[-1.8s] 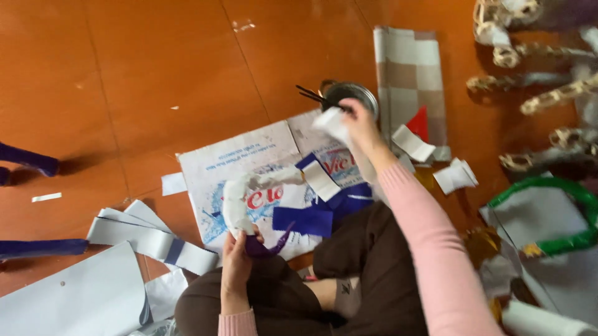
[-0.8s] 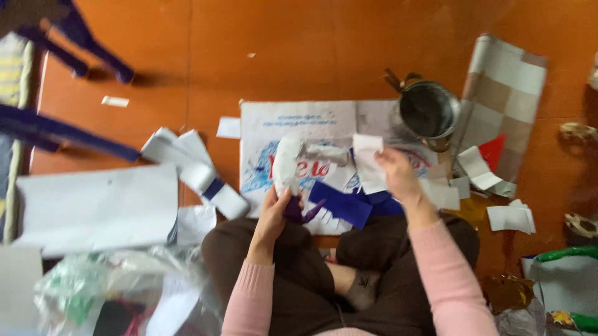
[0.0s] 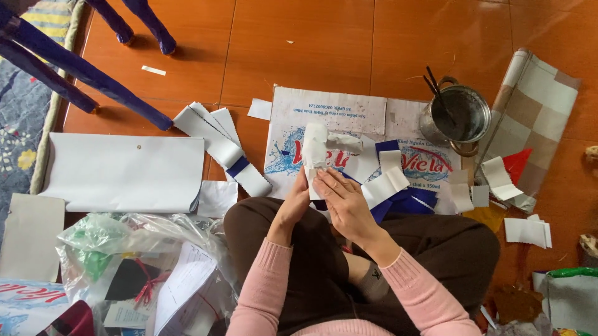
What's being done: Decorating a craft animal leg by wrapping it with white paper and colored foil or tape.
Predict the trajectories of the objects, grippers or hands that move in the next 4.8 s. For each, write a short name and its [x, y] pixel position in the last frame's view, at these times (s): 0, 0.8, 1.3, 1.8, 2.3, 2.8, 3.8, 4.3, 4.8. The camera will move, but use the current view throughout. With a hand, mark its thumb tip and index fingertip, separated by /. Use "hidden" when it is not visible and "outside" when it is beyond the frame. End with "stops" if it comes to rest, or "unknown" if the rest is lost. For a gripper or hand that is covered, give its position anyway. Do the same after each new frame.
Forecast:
curved paper-wrapped craft piece: [316, 145] [315, 145] [326, 145] [320, 147] [308, 140] [309, 134] [358, 130] [380, 126] [352, 116]
white serrated paper strip: [374, 191] [366, 184] [333, 190] [329, 202] [322, 187] [325, 192] [332, 186] [341, 193] [332, 218]
left hand: [323, 186]/[316, 159] [311, 170]/[307, 157] [309, 175]/[317, 162] [300, 180]/[307, 165] [312, 183]/[313, 166] [323, 181]/[312, 155] [335, 195]/[321, 197] [337, 192]/[342, 202] [346, 208]/[341, 191]
right hand: [321, 193]/[310, 179] [315, 203]/[312, 182] [328, 201]/[328, 187] [322, 199]/[324, 190] [325, 183]/[324, 183] [332, 181]/[319, 178] [347, 185]/[344, 165] [342, 186]/[338, 177] [334, 191]/[333, 165]

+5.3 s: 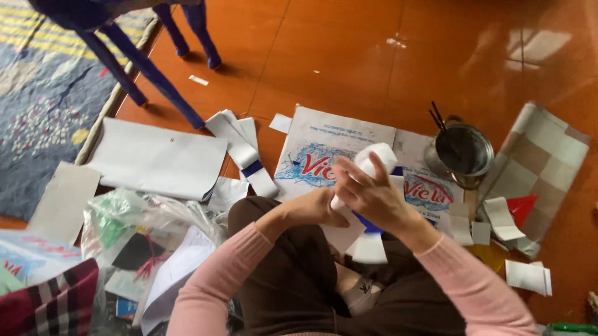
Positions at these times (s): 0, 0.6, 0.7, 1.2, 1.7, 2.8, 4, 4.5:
curved paper-wrapped craft piece: [376, 159] [350, 147] [351, 147] [343, 148] [352, 142] [393, 152] [366, 196] [370, 207]
white serrated paper strip: [350, 233] [345, 213] [344, 215] [363, 177] [344, 198] [361, 199] [333, 249] [346, 217]
left hand: [346, 228]/[346, 212] [359, 211]/[354, 187] [358, 213]/[351, 187] [360, 192]/[352, 184] [364, 188]/[351, 166] [357, 206]/[355, 195] [344, 235]/[337, 213] [335, 212]/[339, 205]
right hand: [342, 180]/[343, 183] [346, 218]/[351, 203] [344, 215]/[349, 207] [344, 196]/[347, 194] [338, 203]/[342, 183] [359, 193]/[372, 181] [344, 199]/[338, 190] [347, 205]/[357, 204]

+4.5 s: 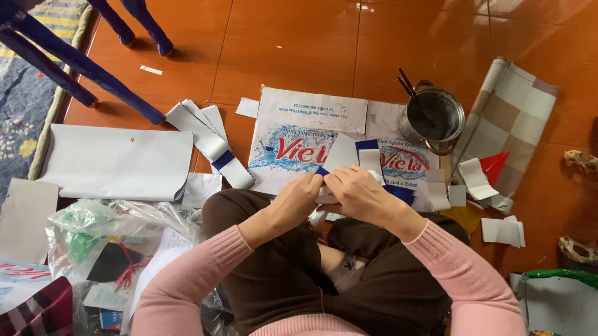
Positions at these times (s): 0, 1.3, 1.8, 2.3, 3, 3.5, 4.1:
curved paper-wrapped craft piece: [346, 187] [319, 191] [326, 190] [338, 198] [325, 224] [307, 287] [266, 296]
white serrated paper strip: [322, 201] [341, 225] [346, 240] [326, 212] [325, 199] [323, 222] [311, 223]
left hand: [313, 195]/[315, 188] [318, 218]/[327, 178] [325, 229]/[323, 223] [315, 218]/[313, 214] [327, 212]/[317, 220] [315, 219]/[312, 227] [296, 236]/[290, 220]
right hand: [321, 189]/[331, 187] [336, 224]/[338, 221] [337, 219]/[333, 224] [326, 214]/[328, 208] [341, 187]/[340, 207] [337, 212]/[323, 211] [322, 222]/[322, 211]

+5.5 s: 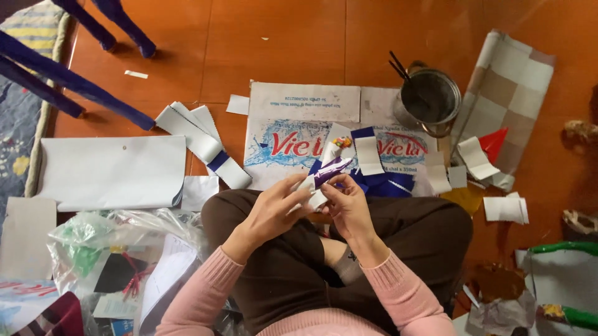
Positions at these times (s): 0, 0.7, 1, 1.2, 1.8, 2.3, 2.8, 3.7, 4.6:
curved paper-wrapped craft piece: [313, 182] [306, 267] [307, 270] [308, 270] [311, 178] [314, 142] [303, 136] [309, 139] [297, 137]
white serrated paper strip: [314, 194] [317, 206] [319, 211] [325, 220] [317, 189] [314, 173] [295, 170] [301, 171] [291, 169]
white serrated paper strip: [437, 175] [437, 175] [437, 175] [437, 175] [437, 175] [437, 175] [443, 158] [404, 155] [446, 130]
left hand: [312, 203]/[312, 195] [317, 209]/[310, 213] [322, 217]/[313, 218] [325, 221]/[316, 217] [322, 174]/[319, 176] [313, 179]/[318, 175] [294, 167]/[300, 167] [298, 164]/[303, 167] [288, 165]/[294, 161]
right hand: [323, 185]/[332, 183] [321, 205]/[325, 205] [327, 210]/[331, 217] [330, 217]/[334, 220] [320, 193]/[315, 194] [323, 186]/[325, 194] [440, 157]/[436, 156] [425, 145]/[421, 137] [422, 99]/[423, 98]

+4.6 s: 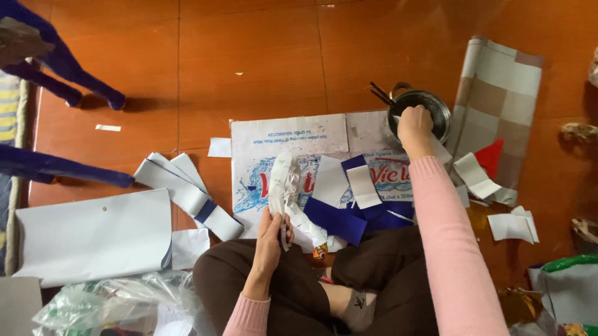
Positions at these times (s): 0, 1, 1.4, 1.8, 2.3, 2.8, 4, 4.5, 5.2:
curved paper-wrapped craft piece: [283, 182] [264, 187] [263, 187] [266, 189] [277, 198] [303, 259] [323, 233] [319, 232] [334, 231]
white serrated paper strip: [435, 149] [284, 225] [290, 226] [290, 225] [305, 221] [301, 232] [328, 271] [338, 284] [322, 266]
left hand: [277, 213]/[282, 207] [284, 213]/[280, 203] [286, 215]/[282, 203] [286, 213]/[285, 209] [287, 210]/[285, 205] [295, 220]/[267, 196] [306, 242]/[314, 241] [307, 247]/[318, 245] [304, 252]/[319, 242]
right hand: [407, 124]/[408, 122] [297, 227]/[279, 224] [298, 225]/[279, 219] [304, 228]/[285, 219] [296, 233]/[290, 222] [302, 231]/[298, 226] [323, 239]/[327, 215] [328, 236]/[330, 215] [329, 244]/[325, 243]

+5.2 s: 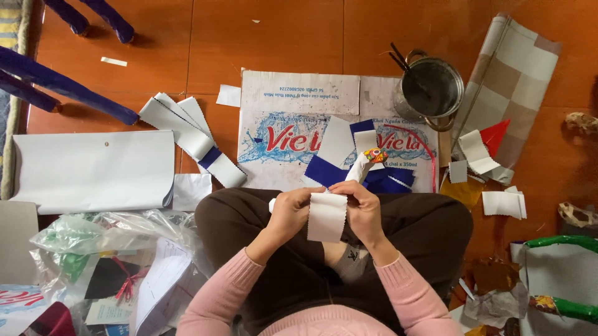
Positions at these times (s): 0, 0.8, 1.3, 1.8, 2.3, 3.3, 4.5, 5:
curved paper-wrapped craft piece: [341, 185] [340, 206] [337, 200] [338, 190] [335, 188] [333, 191] [330, 197] [331, 205]
white serrated paper strip: [327, 217] [334, 187] [322, 196] [338, 212] [332, 212] [327, 229] [321, 235] [312, 185]
left hand: [309, 203]/[325, 194] [313, 194]/[317, 199] [321, 209]/[313, 194] [321, 207]/[320, 189] [323, 211]/[320, 185] [315, 203]/[316, 201] [314, 208]/[317, 207] [313, 220]/[313, 191]
right hand: [335, 197]/[332, 195] [349, 197]/[338, 192] [330, 188]/[320, 190] [333, 204]/[324, 191] [326, 200]/[328, 200] [330, 196]/[315, 192] [324, 206]/[312, 209] [323, 189]/[330, 194]

